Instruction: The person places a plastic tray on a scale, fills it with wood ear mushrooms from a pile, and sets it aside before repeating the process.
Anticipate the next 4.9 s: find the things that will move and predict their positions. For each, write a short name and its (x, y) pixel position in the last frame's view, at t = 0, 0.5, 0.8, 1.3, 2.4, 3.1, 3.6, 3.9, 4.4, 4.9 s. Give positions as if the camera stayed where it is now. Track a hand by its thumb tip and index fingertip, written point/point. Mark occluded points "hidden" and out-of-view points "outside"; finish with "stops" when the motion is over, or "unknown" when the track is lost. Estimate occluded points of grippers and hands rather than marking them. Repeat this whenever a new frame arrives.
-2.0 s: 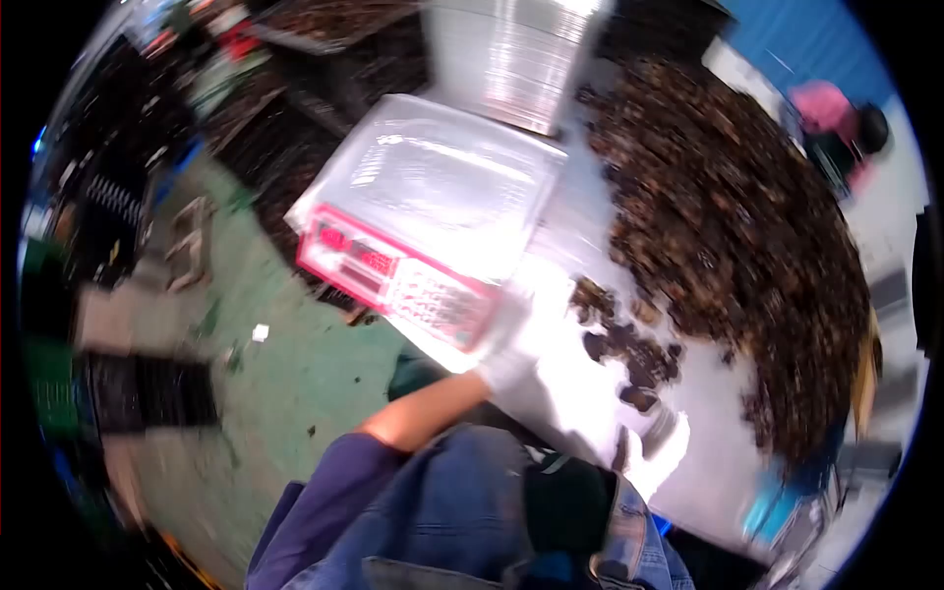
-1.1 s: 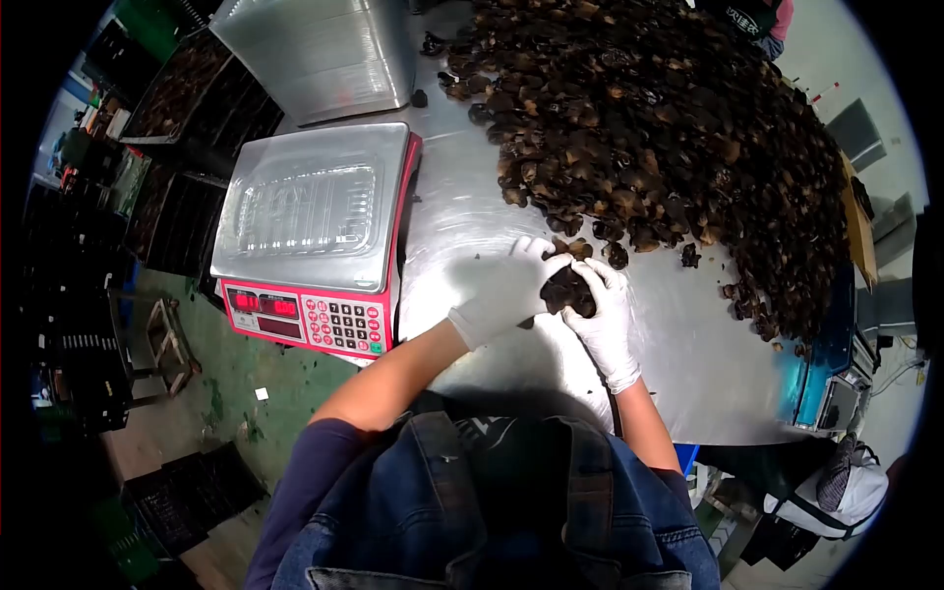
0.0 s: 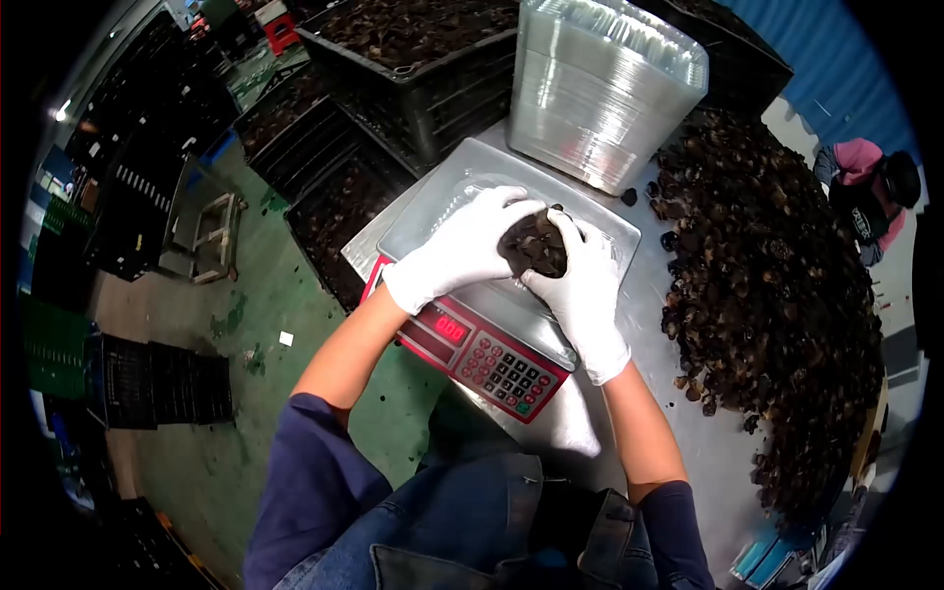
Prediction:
small clump of wood ear mushrooms: hidden hidden hidden hidden (691, 415) (685, 394) (683, 332) (561, 238) (566, 249) (566, 249)
few wood ear mushroom pieces: hidden hidden hidden hidden hidden hidden hidden (476, 176) (475, 195) (479, 205)
left hand: (516, 265)/(539, 206) (492, 275)/(506, 185) (635, 413)/(666, 380) (645, 406)/(660, 397) (694, 354)/(694, 354) (655, 349)/(655, 347) (651, 303)/(661, 299) (493, 187)/(499, 166) (456, 198)/(468, 171) (455, 217)/(461, 187)
right hand: (532, 276)/(555, 218) (692, 349)/(717, 326) (681, 444)/(697, 426) (683, 419)/(725, 402) (679, 430)/(718, 413) (685, 405)/(701, 386) (683, 331)/(688, 313) (563, 261)/(567, 221) (658, 260)/(688, 231) (711, 404)/(721, 390)

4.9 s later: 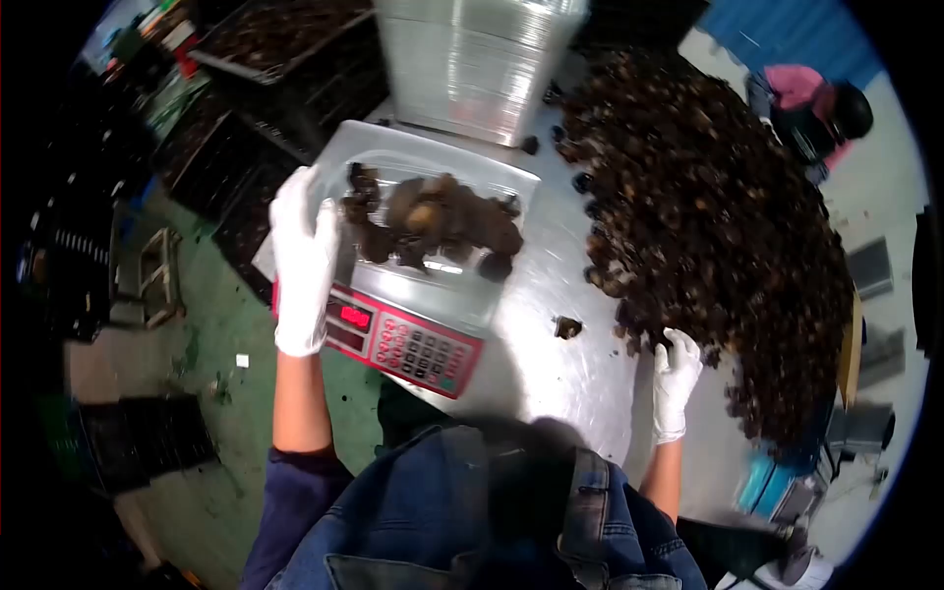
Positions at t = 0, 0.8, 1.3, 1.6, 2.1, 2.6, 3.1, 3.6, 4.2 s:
left hand: (332, 207)/(334, 175) (603, 275)/(605, 272) (532, 230)/(534, 209) (374, 194)/(368, 177) (319, 197)/(323, 183) (384, 277)/(384, 248) (569, 395)/(583, 380) (595, 308)/(597, 306) (346, 226)/(329, 199)
right hand: (661, 348)/(669, 331) (661, 346)/(662, 338) (646, 296)/(655, 280) (651, 296)/(652, 292) (381, 205)/(375, 179) (639, 295)/(654, 276) (689, 333)/(690, 322) (688, 341)/(694, 323) (625, 322)/(624, 311)

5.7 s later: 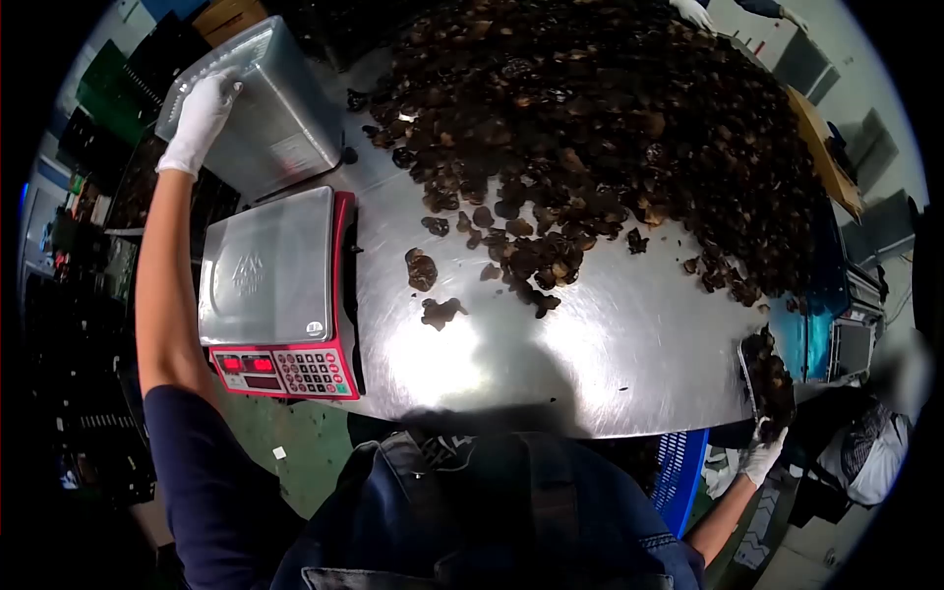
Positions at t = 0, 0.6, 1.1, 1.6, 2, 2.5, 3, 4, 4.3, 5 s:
clear plastic tray: (218, 74) (216, 65) (222, 117) (265, 265) stops
handful of wood ear mushrooms: (767, 381) (757, 361) (761, 376) stops
loose bunch of wood ear mushrooms: hidden hidden hidden hidden (509, 267) (532, 311) (515, 358) (511, 351) (521, 354) (494, 365)
left hand: (225, 77)/(226, 52) (215, 84)/(218, 82) (180, 125)/(184, 110) (284, 313)/(277, 281) (479, 350)/(486, 322) (425, 263)/(423, 257) (475, 315)/(477, 301) (476, 316)/(465, 310) (506, 320)/(510, 309) (464, 336)/(469, 324)
right hand: (777, 423)/(775, 413) (765, 377)/(768, 366) (540, 250)/(544, 240) (645, 414)/(642, 402) (515, 293)/(539, 239) (552, 345)/(561, 341) (516, 375)/(514, 345) (529, 352)/(524, 327) (533, 347)/(550, 303) (553, 345)/(527, 329)

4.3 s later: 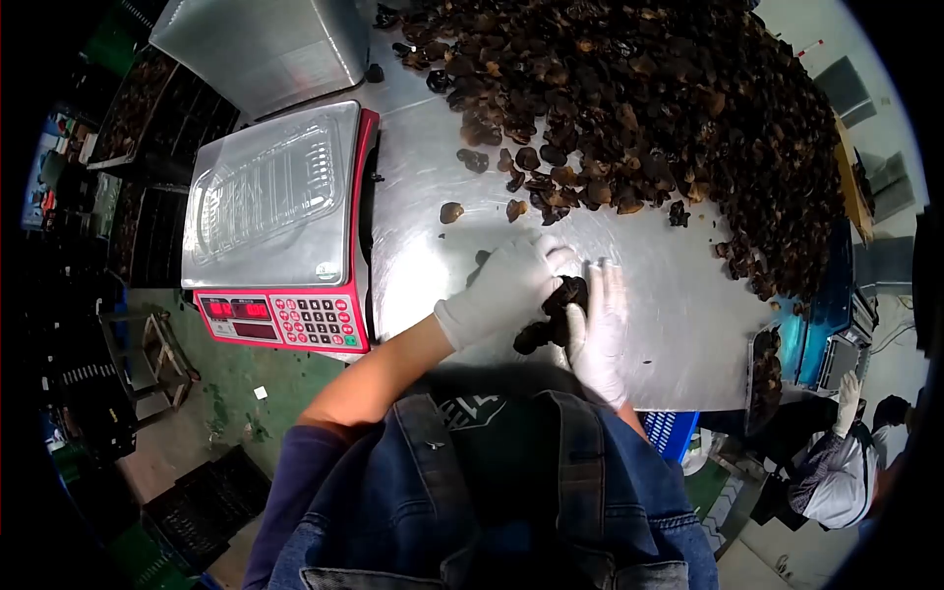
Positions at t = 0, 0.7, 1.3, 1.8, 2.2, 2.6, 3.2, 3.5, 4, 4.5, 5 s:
loose bunch of wood ear mushrooms: (553, 314) (520, 323) stops
left hand: (549, 278)/(554, 266) (502, 291)/(509, 278) (461, 248)/(460, 239) (464, 247)/(459, 239) (521, 292)/(520, 283) (550, 214)/(558, 202) (549, 207)/(551, 194) (557, 233)/(553, 239) (528, 221)/(527, 222) (552, 273)/(556, 267) (592, 183)/(581, 168)
right hand: (570, 309)/(596, 265) (590, 309)/(565, 288) (555, 201)/(557, 180) (613, 233)/(612, 223) (563, 182)/(564, 176) (652, 355)/(645, 339) (598, 256)/(605, 239) (590, 263)/(595, 252) (608, 291)/(613, 265) (606, 237)/(609, 225) (622, 240)/(620, 232)

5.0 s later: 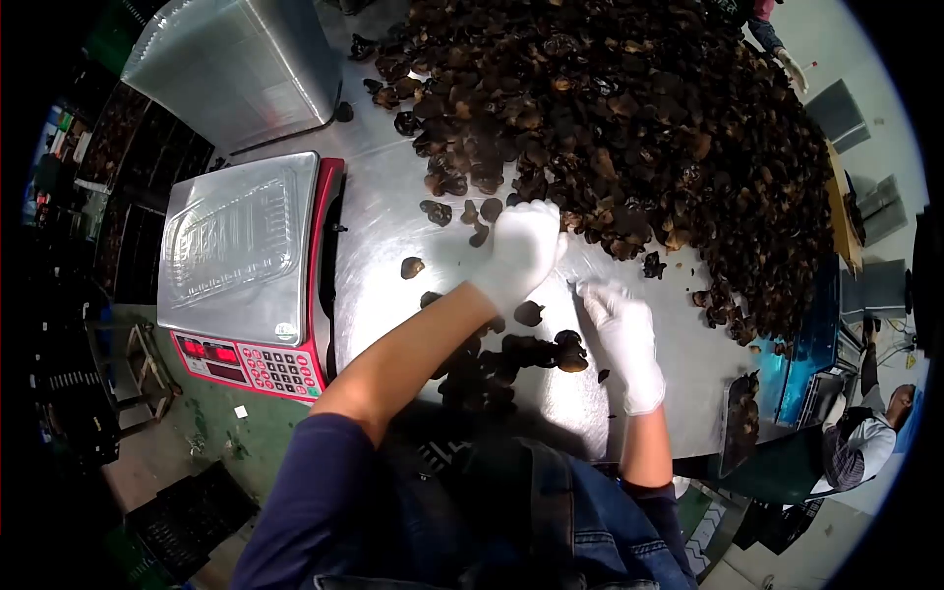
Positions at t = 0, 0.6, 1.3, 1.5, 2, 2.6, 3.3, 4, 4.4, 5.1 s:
loose bunch of wood ear mushrooms: (488, 372) (488, 372) (460, 349) (460, 348) (502, 381) stops
left hand: (560, 238)/(548, 223) (511, 317)/(495, 302) (516, 387)/(512, 375) (530, 401)/(514, 385) (490, 309)/(493, 267) (503, 325)/(512, 307) (459, 305)/(460, 281) (516, 287)/(514, 260) (539, 323)/(532, 322) (478, 236)/(479, 234)
right hand: (588, 299)/(587, 291) (613, 346)/(618, 338) (613, 464)/(606, 450) (628, 359)/(643, 331) (647, 257)/(672, 240) (620, 231)/(650, 195) (614, 289)/(629, 266) (633, 281)/(639, 273) (588, 248)/(607, 217) (623, 290)/(631, 275)

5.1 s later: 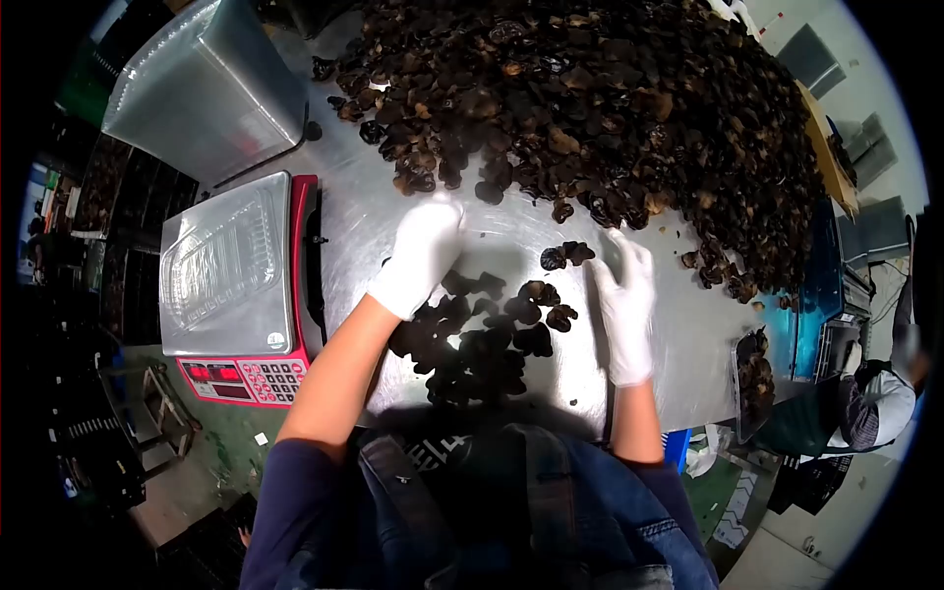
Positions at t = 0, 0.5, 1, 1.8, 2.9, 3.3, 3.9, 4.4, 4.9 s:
loose bunch of wood ear mushrooms: (475, 348) (475, 348) (475, 348) (475, 348) (475, 348) (475, 348) (475, 348) (508, 350) (442, 376)
left hand: (451, 228)/(452, 226) (461, 281)/(456, 267) (480, 265)/(475, 251) (513, 281)/(513, 249) (611, 448)/(623, 428) (506, 292)/(503, 243) (504, 299)/(500, 241) (531, 285)/(534, 256) (447, 319)/(461, 293)
right hand: (601, 260)/(608, 243) (605, 215)/(624, 191) (633, 280)/(639, 260) (628, 296)/(642, 270) (660, 251)/(688, 224) (602, 277)/(611, 251) (613, 214)/(629, 196) (621, 314)/(626, 298) (477, 377)/(481, 324)

